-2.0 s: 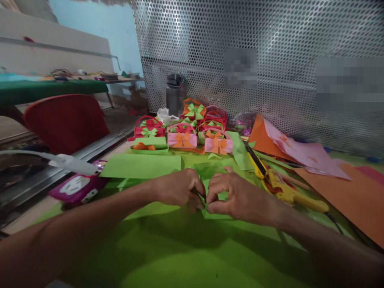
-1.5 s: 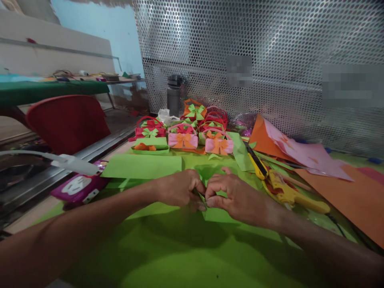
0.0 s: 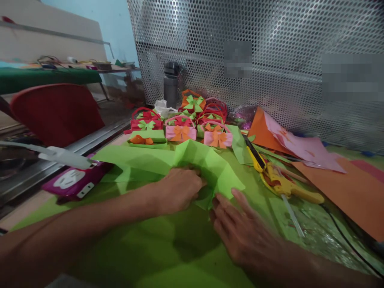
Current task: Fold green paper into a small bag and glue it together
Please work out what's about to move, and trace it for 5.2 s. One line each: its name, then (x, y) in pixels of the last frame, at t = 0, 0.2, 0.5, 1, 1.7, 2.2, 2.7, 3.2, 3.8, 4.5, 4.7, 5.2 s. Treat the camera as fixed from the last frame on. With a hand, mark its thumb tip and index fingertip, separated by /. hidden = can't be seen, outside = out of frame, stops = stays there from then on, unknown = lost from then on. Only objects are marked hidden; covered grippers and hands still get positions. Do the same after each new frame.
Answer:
right hand: (218, 230)/(214, 218) (222, 235)/(213, 217) (223, 234)/(213, 218) (222, 231)/(214, 219) (224, 232)/(214, 220) (225, 230)/(214, 220) (222, 226)/(210, 214) (217, 223)/(210, 217) (214, 223)/(208, 212) (216, 224)/(210, 219) (217, 225)/(209, 214) (227, 211)/(216, 200)

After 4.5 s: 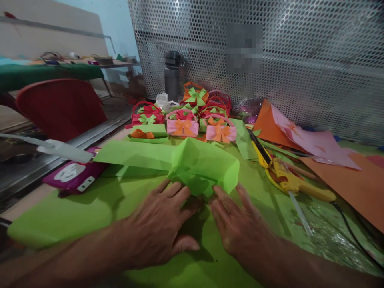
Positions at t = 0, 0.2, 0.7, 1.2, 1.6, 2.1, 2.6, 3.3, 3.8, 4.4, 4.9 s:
partly folded green paper bag: (203, 166) (203, 166) (203, 169) (199, 169) (198, 168) (196, 167) stops
left hand: (202, 250)/(202, 204) (199, 242)/(188, 207) (205, 243)/(192, 209) (217, 255)/(195, 208) (218, 257)/(198, 203) (213, 252)/(197, 206) (244, 277)/(216, 204) (224, 264)/(204, 198) (225, 253)/(203, 205) (217, 284)/(202, 206) outside/(202, 207)
right hand: (218, 219)/(211, 214) (218, 220)/(210, 209) (229, 206)/(218, 195) (220, 220)/(206, 204) (226, 218)/(204, 194) (232, 213)/(211, 192) (227, 211)/(213, 196) (225, 212)/(211, 195) (220, 198)/(219, 202) (211, 200)/(209, 201) (205, 200)/(203, 201)

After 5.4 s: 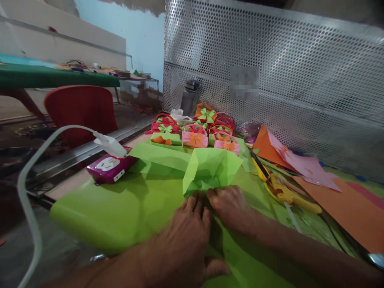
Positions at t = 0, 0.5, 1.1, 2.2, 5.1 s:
partly folded green paper bag: (211, 170) (210, 171) (210, 172) (210, 171) (232, 174)
left hand: (230, 272)/(213, 205) (229, 270)/(210, 210) (227, 270)/(209, 212) (226, 268)/(215, 205) (239, 265)/(233, 203)
right hand: (214, 200)/(213, 202) (226, 199)/(224, 204) (227, 199)/(225, 203) (212, 202)/(212, 205) (225, 193)/(226, 199)

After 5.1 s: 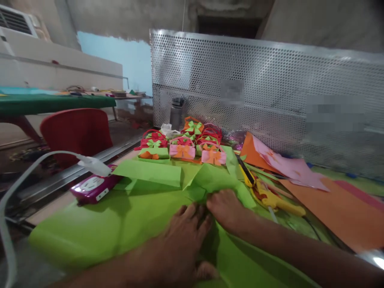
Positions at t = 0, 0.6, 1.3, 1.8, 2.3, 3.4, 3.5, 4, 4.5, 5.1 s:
partly folded green paper bag: (215, 184) (218, 178) stops
left hand: (218, 280)/(215, 214) (225, 243)/(215, 208) (227, 248)/(211, 213) (223, 245)/(212, 213) (222, 251)/(212, 223) (218, 244)/(206, 211) (217, 242)/(205, 208) (219, 250)/(207, 204) (229, 260)/(209, 204) (228, 249)/(205, 208)
right hand: (210, 204)/(212, 210) (213, 194)/(214, 197) (211, 195)/(212, 199) (214, 198)/(216, 202) (214, 198)/(214, 202) unknown

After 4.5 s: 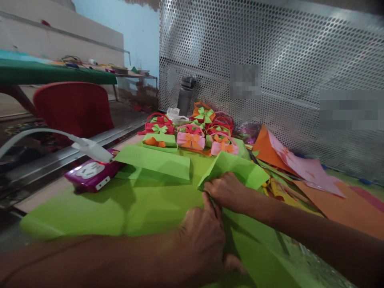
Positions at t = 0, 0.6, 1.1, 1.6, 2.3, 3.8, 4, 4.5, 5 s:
partly folded green paper bag: (232, 172) (231, 173) (230, 173) (232, 175) (233, 176) (230, 175) (230, 175) (230, 179) (224, 176)
left hand: (244, 267)/(221, 201) (243, 255)/(215, 205) (240, 254)/(220, 199) (239, 259)/(216, 198) (242, 259)/(217, 199) (241, 249)/(218, 213) (241, 254)/(225, 204) (239, 252)/(225, 201) (238, 237)/(227, 200)
right hand: (211, 191)/(212, 194) (218, 201)/(208, 194) (214, 196)/(205, 187) (218, 199)/(204, 186) (216, 199)/(204, 188) (221, 213)/(218, 207) (217, 235)/(220, 213) (235, 237)/(230, 216) (245, 242)/(232, 222)

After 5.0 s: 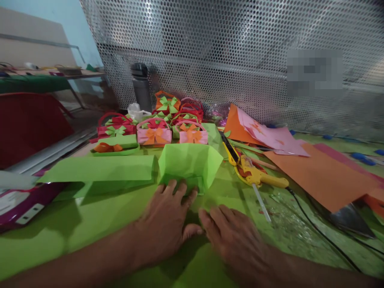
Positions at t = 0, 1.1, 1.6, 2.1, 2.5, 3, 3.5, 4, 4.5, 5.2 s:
partly folded green paper bag: (188, 168) (189, 168) (189, 168) (190, 169) (190, 169) (191, 168) (190, 169) (192, 170) (192, 167) (196, 154)
left hand: (203, 227)/(196, 192) (209, 240)/(199, 191) (211, 242)/(203, 189) (211, 244)/(203, 190) (210, 242)/(201, 190) (210, 242)/(203, 190) (200, 243)/(190, 195) (200, 246)/(192, 194) (187, 201)/(193, 193) (191, 178)/(190, 185)
right hand: (211, 230)/(199, 213) (202, 208)/(202, 197) unknown

